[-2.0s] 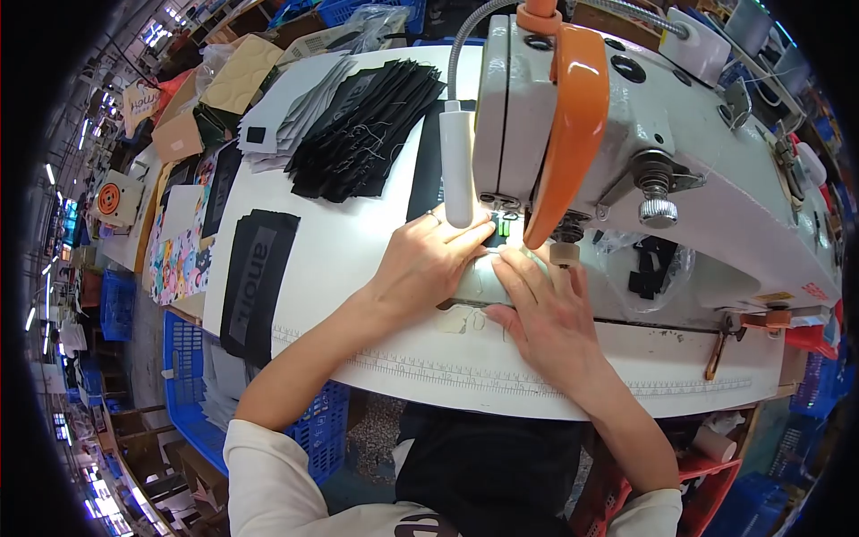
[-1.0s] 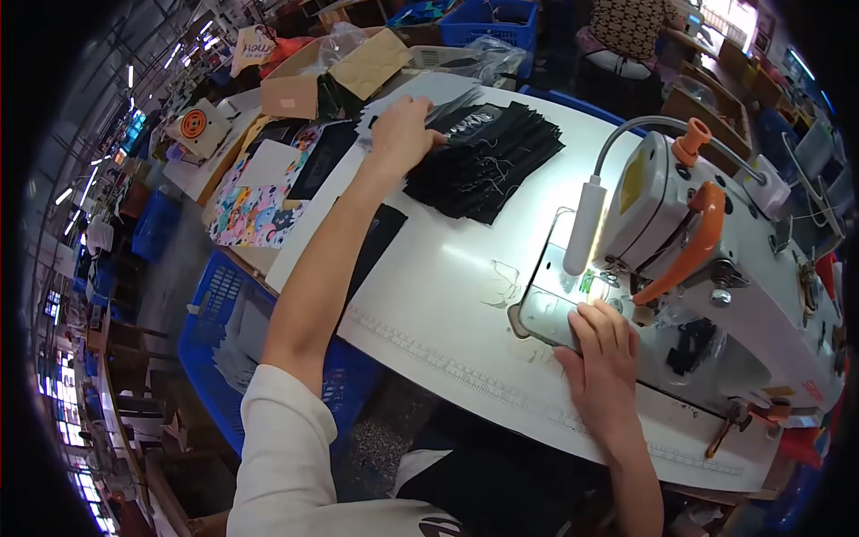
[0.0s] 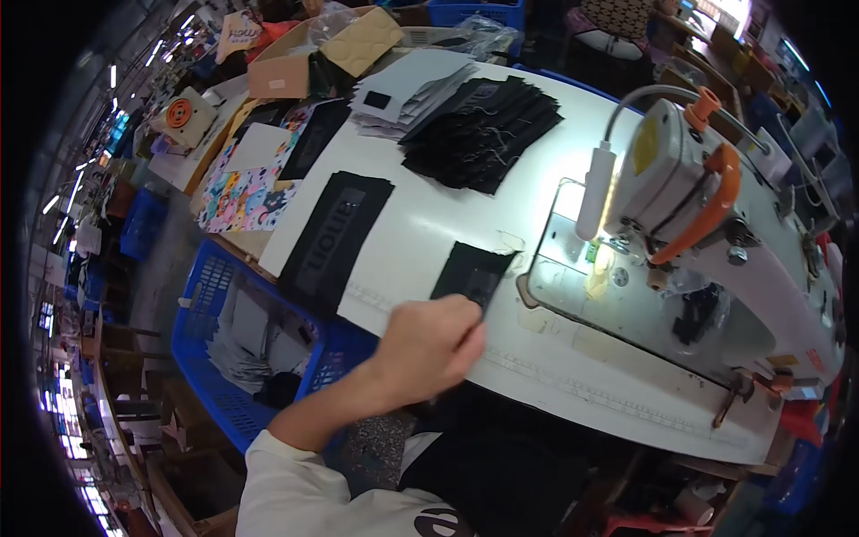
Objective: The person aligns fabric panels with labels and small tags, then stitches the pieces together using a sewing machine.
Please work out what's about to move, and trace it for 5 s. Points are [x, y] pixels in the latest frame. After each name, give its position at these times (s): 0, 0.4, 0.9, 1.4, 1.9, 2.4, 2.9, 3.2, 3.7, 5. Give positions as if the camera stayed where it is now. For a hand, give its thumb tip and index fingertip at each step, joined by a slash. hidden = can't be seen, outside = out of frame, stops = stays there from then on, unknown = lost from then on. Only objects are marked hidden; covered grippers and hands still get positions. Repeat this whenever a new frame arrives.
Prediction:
black fabric panel with anon label: [463, 291] [535, 316] [509, 327] [509, 327] [509, 327] [505, 332] [504, 332] [504, 330] [511, 330] [532, 316]
narrow black fabric strip: hidden hidden hidden [651, 499] [545, 371] [540, 332] [540, 326] [541, 324] [550, 326] [567, 316]
left hand: [472, 320]/[459, 326] [615, 421]/[599, 404] outside [606, 499]/[585, 515] [566, 338]/[570, 349] [545, 265]/[539, 258] [550, 258]/[538, 256] [552, 257]/[538, 256] [563, 260]/[554, 252] [578, 240]/[569, 231]
right hand: [689, 468]/[691, 472] [621, 533]/outside outside [707, 512]/[692, 482] [501, 456]/[514, 412] [535, 404]/[528, 380] [534, 398]/[527, 377] [534, 401]/[527, 374] [540, 405]/[534, 385] [556, 388]/[556, 368]

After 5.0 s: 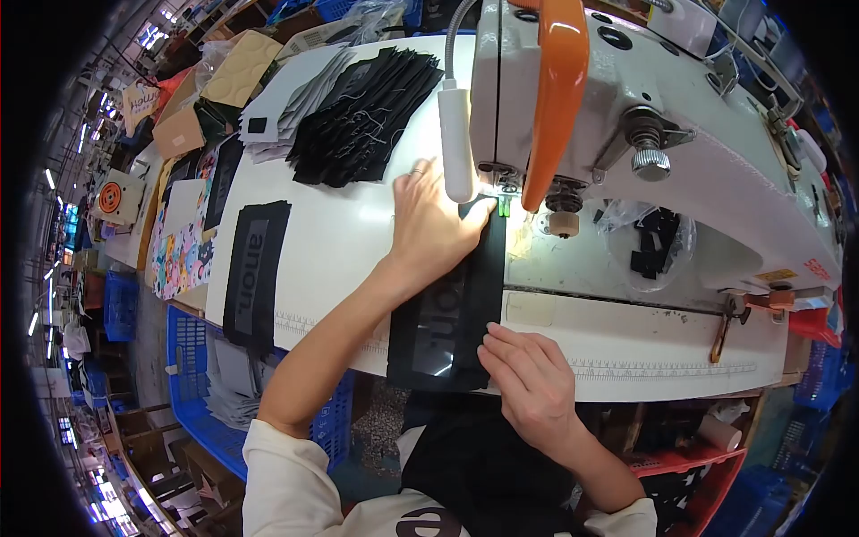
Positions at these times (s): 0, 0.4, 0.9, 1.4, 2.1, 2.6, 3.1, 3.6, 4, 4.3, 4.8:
black fabric panel with anon label: [448, 298] [449, 289] [449, 288] [449, 290] [449, 189] [435, 152] [431, 146] [441, 145] [448, 155] [446, 166] [444, 170]
narrow black fabric strip: [486, 289] [487, 288] [486, 290] [485, 291] [489, 222] hidden hidden hidden hidden hidden hidden
left hand: [478, 199]/[465, 192] [449, 387]/[480, 364] [456, 389]/[482, 366] [460, 191]/[455, 178] [479, 96]/[467, 94] [464, 216]/[473, 194] [468, 230]/[488, 201] [456, 187]/[446, 161] [450, 167]/[427, 150] [431, 164]/[413, 147] [438, 190]/[421, 181]
right hand: [498, 369]/[487, 349] [496, 405]/[495, 384] [497, 404]/[494, 383] [495, 408]/[494, 388] [495, 285]/[498, 245] [497, 278]/[498, 239] [499, 275]/[503, 243] [498, 282]/[498, 253] [496, 288]/[495, 260] stops

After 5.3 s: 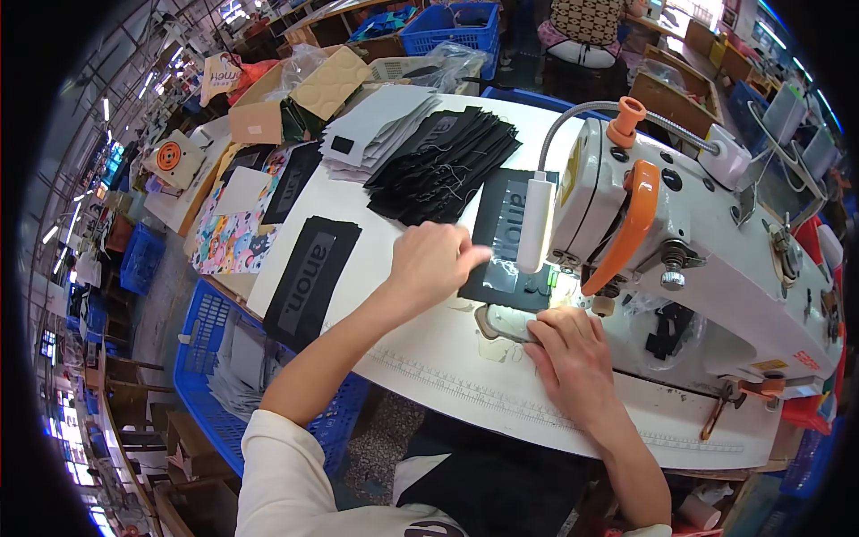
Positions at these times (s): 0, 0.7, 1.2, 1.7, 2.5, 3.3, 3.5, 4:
black fabric panel with anon label: [507, 236] [460, 131] [438, 139] stops
black fabric panel with anon label: [310, 279] [310, 279] [310, 279] [311, 272] [405, 297] [499, 370] [514, 376] [503, 360]
left hand: [492, 274]/[464, 255] [445, 114]/[436, 101] [407, 148]/[402, 136] [325, 300]/[319, 292] [396, 325]/[369, 335] [513, 379]/[505, 380] [531, 397]/[524, 398] [551, 415]/[554, 406]

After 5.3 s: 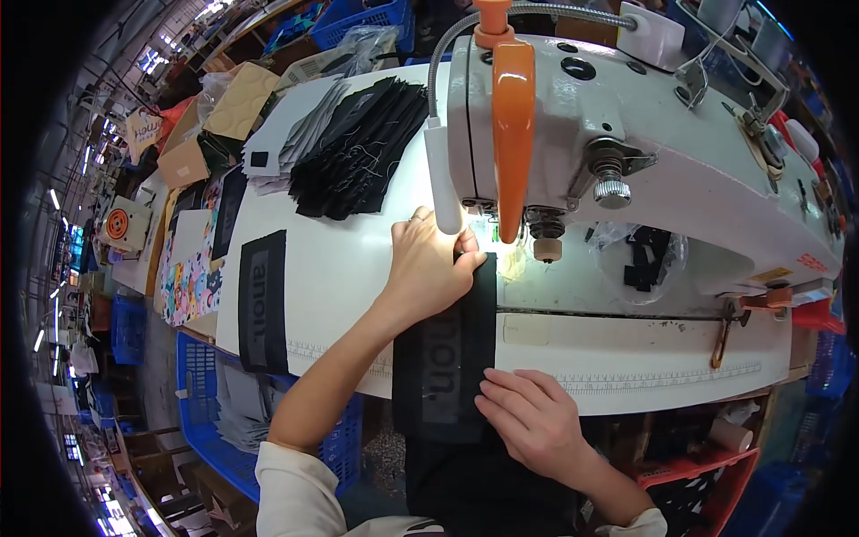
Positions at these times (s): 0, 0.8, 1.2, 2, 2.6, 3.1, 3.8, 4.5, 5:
black fabric panel with anon label: [444, 349] [444, 327] [446, 321] [448, 316] [448, 314] [440, 217] [425, 193] [431, 177] [372, 81]
narrow black fabric strip: [479, 336] [480, 313] [483, 311] [483, 314] [483, 311] [482, 249] hidden hidden hidden
left hand: [474, 258]/[464, 254] [478, 228]/[469, 229] [479, 229]/[470, 224] [460, 403]/[482, 384] [460, 220]/[451, 209] [464, 134]/[463, 130] [457, 263]/[467, 237] [450, 229]/[447, 208] [345, 112]/[329, 102]
right hand: [496, 413]/[486, 401] [497, 386]/[487, 371] [502, 382]/[492, 366] [496, 424]/[493, 408] [491, 428]/[495, 401] [488, 330]/[497, 284] [488, 324]/[498, 275] [488, 321]/[495, 275] [489, 324]/[491, 281]

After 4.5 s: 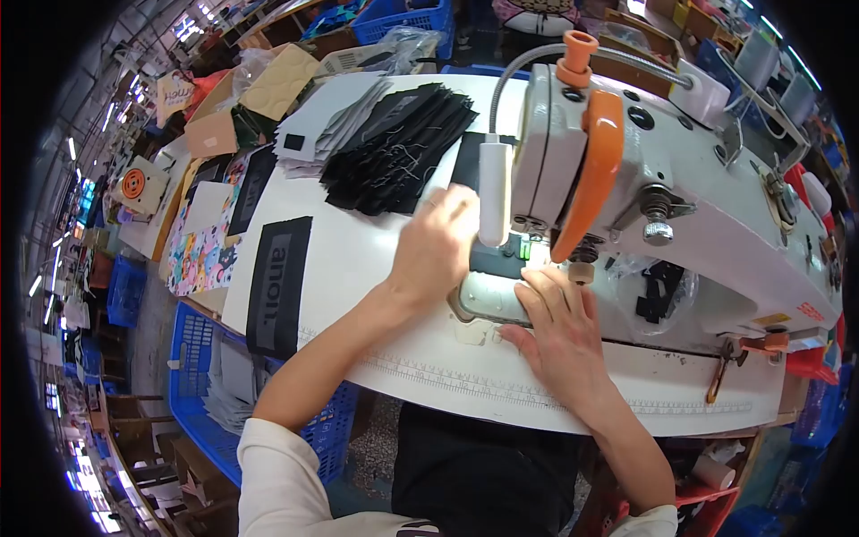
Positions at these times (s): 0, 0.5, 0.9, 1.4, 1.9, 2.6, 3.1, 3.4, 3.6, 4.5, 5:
black fabric panel with anon label: [471, 188] [434, 86] [393, 109] stops
black fabric panel with anon label: [278, 286] [278, 286] [278, 286] [277, 284] [497, 349] [503, 357] [499, 355] [509, 359] [514, 349] [468, 357] [464, 356]
narrow black fabric strip: hidden hidden hidden hidden hidden outside outside outside [672, 443] [500, 351] [498, 349]
left hand: [482, 241]/[482, 220] [396, 110]/[380, 98] [329, 145]/[318, 138] [301, 301]/[292, 303] [503, 366]/[501, 367] [514, 372]/[511, 370] [504, 370]/[501, 369] [514, 376]/[515, 375] [553, 412]/[562, 402] [514, 281]/[505, 284] [506, 274]/[493, 280]

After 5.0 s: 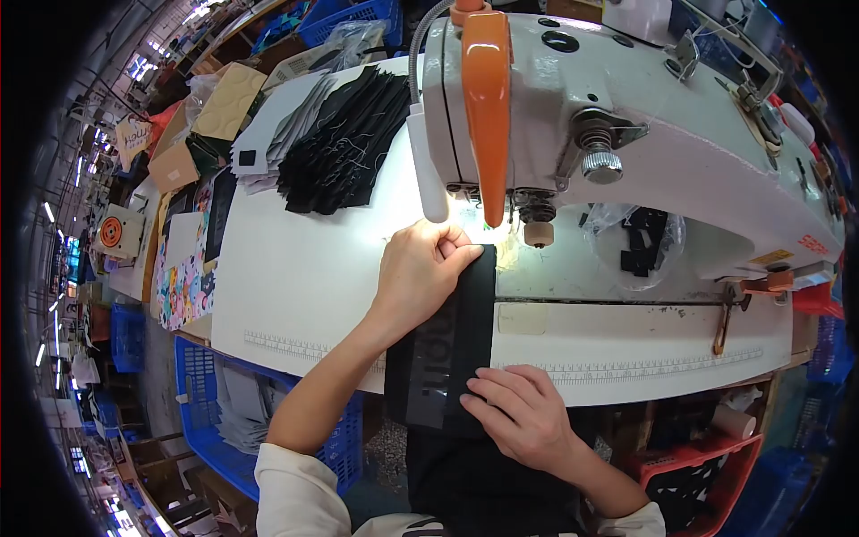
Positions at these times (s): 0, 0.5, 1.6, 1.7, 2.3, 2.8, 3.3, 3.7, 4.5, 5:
black fabric panel with anon label: [439, 342] [438, 346] [436, 319] [435, 318] [439, 314] [440, 308] [440, 309] [439, 312] [430, 204] [415, 178]
narrow black fabric strip: [475, 329] [474, 332] [474, 307] [474, 306] [473, 307] [476, 306] [476, 308] [476, 309] [474, 235] [473, 230]
left hand: [472, 249]/[459, 257] [471, 251]/[457, 250] [471, 215]/[457, 212] [472, 214]/[456, 213] [460, 225]/[449, 213] [445, 400]/[475, 380] [452, 406]/[474, 385] [440, 244]/[443, 228] [460, 110]/[450, 107] [448, 256]/[462, 233]
right hand: [485, 412]/[470, 398] [492, 421]/[478, 403] [491, 383]/[480, 370] [491, 383]/[480, 370] [497, 382]/[485, 365] [493, 417]/[488, 403] [493, 418]/[488, 402] [491, 420]/[486, 401] [481, 327]/[488, 269] [476, 328]/[487, 265]

